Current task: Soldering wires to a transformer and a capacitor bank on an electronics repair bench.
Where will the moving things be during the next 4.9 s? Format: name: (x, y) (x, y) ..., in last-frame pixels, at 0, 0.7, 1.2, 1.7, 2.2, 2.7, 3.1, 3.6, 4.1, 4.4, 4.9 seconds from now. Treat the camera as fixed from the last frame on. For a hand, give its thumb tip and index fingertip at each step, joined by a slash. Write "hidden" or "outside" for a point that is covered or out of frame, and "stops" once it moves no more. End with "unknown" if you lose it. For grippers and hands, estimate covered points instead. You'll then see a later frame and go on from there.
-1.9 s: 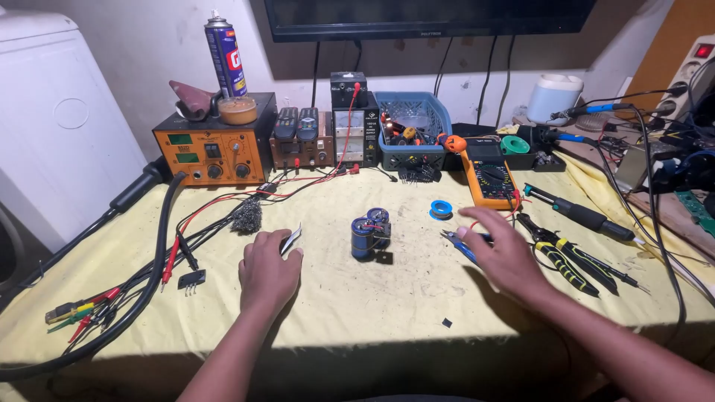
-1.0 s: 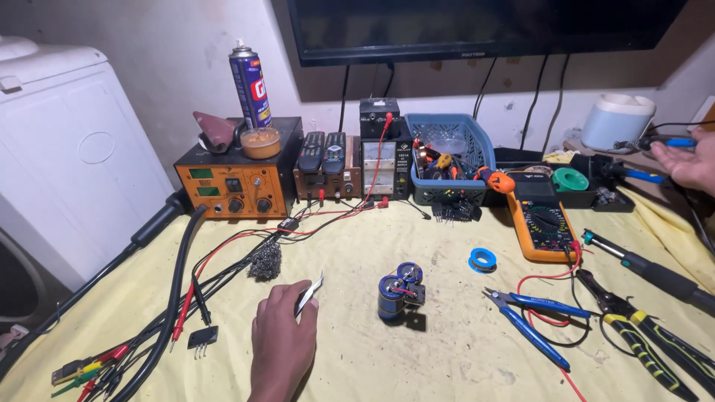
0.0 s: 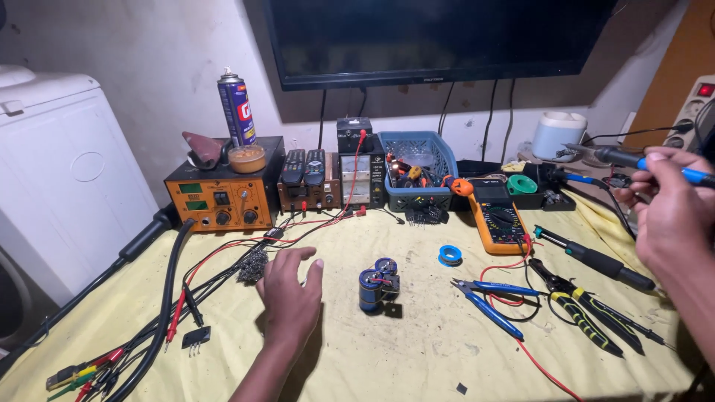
blue-handled soldering iron: (648, 164) (623, 214) (603, 217) (563, 232) (570, 266) (415, 297) (419, 296) (453, 284) (415, 309) (422, 311) (433, 292)
blue solder wire spool: (450, 255) (450, 255) (441, 255) (390, 240) (331, 271) (376, 315) (384, 322) (380, 319) (376, 316) (381, 323) hidden
left hand: (315, 263)/(316, 258) (424, 256)/(436, 249) (430, 259)/(438, 253) (386, 238)/(381, 241) (325, 260)/(343, 266) (372, 307)/(384, 303) (390, 312)/(398, 306) (356, 279)/(357, 279) (387, 301)/(391, 304) (395, 309)/(396, 314) (375, 285)/(376, 285)
right hand: (649, 158)/(653, 154) (610, 212)/(613, 204) (603, 217)/(604, 208) (557, 231)/(578, 226) (557, 249)/(546, 240) (403, 306)/(419, 270) (395, 294)/(417, 256) (437, 258)/(439, 243) (394, 300)/(407, 256) (403, 307)/(414, 261) (415, 265)/(417, 244)

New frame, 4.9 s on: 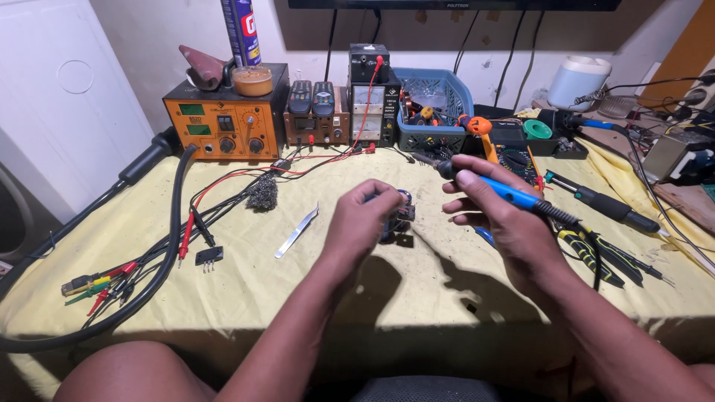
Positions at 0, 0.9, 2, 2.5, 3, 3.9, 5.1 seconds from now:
blue-handled soldering iron: (494, 188) (495, 192) (491, 195) (492, 196) (492, 196) (491, 195) (488, 201)
left hand: (406, 202)/(405, 204) (391, 199)/(378, 203) (393, 199)/(379, 205) (392, 200)/(380, 206) (393, 201)/(381, 206) (384, 192)/(368, 197) (359, 225)/(360, 227)
right hand: (455, 178)/(453, 161) (458, 191)/(446, 181) (456, 195)/(445, 184) (455, 196)/(444, 185) (455, 194)/(444, 184) (455, 196)/(444, 186) (452, 204)/(439, 191)

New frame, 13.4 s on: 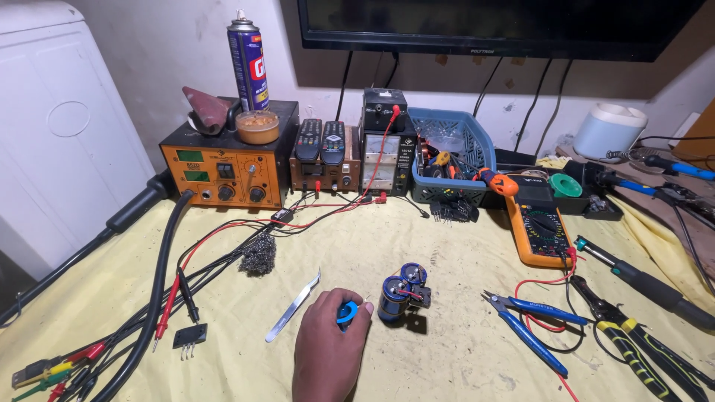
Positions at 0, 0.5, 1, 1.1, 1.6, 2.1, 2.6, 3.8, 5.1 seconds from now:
blue solder wire spool: (346, 313) (352, 317) (347, 317) (347, 318) (348, 323) (318, 332) stops
blue capacitor bank: (403, 293) (403, 293) (403, 293) (403, 293) (403, 293) (404, 295) (403, 293) (379, 294) (395, 322)
metal transformer with wires: hidden hidden outside (695, 259) (520, 329) (485, 327) (481, 331) stops
left hand: (367, 303)/(363, 312) (371, 313)/(365, 308) (358, 331)/(344, 286) (380, 337)/(360, 281) (353, 334)/(351, 307) (405, 342)/(373, 268) (409, 327)/(400, 289) (385, 329)/(365, 290) (438, 368)/(385, 308)

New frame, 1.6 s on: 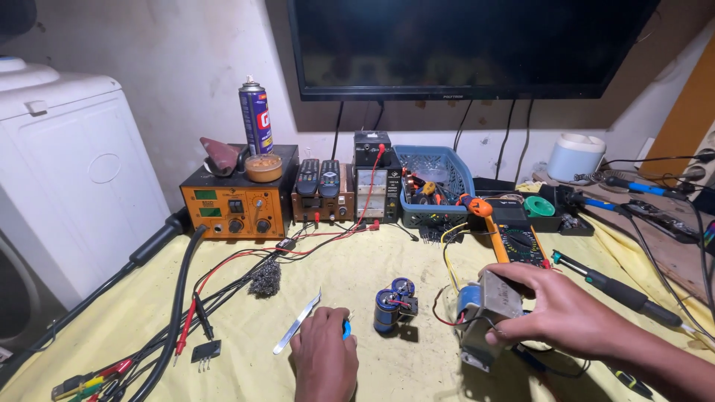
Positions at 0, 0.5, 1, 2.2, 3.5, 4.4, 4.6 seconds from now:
blue solder wire spool: (346, 328) (319, 331) stops
blue capacitor bank: (394, 305) (396, 303) (395, 302) (374, 305) (389, 326) (416, 335) (424, 334)
metal transformer with wires: (488, 316) (464, 322) (461, 326) (460, 327) (460, 326) (450, 309) (451, 309)
left hand: (352, 340)/(349, 316) (396, 339)/(366, 278) (400, 327)/(391, 295) (379, 330)/(360, 298) (424, 357)/(377, 309) (456, 364)/(396, 322) (455, 364)/(404, 319)
right hand: (490, 339)/(479, 277) (471, 338)/(458, 278) (469, 342)/(456, 284) (467, 346)/(454, 285) (465, 345)/(453, 283) (447, 332)/(454, 284) (456, 336)/(447, 292)

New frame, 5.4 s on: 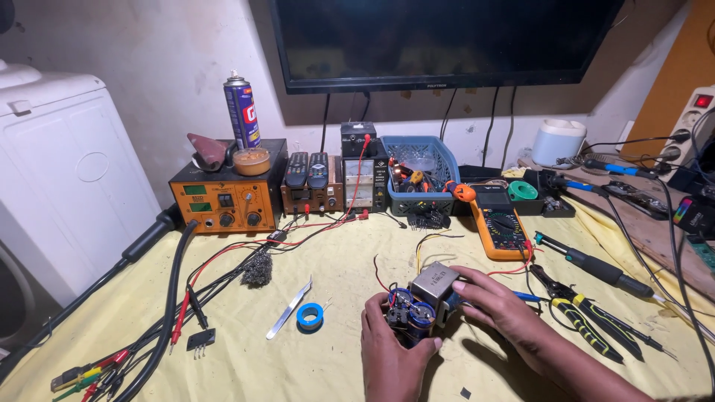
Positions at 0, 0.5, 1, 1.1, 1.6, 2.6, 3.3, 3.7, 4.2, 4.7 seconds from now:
right hand: (455, 283)/(445, 267) (471, 286)/(456, 267) (469, 293)/(459, 269) (472, 293)/(459, 268) (482, 289)/(460, 271) stops

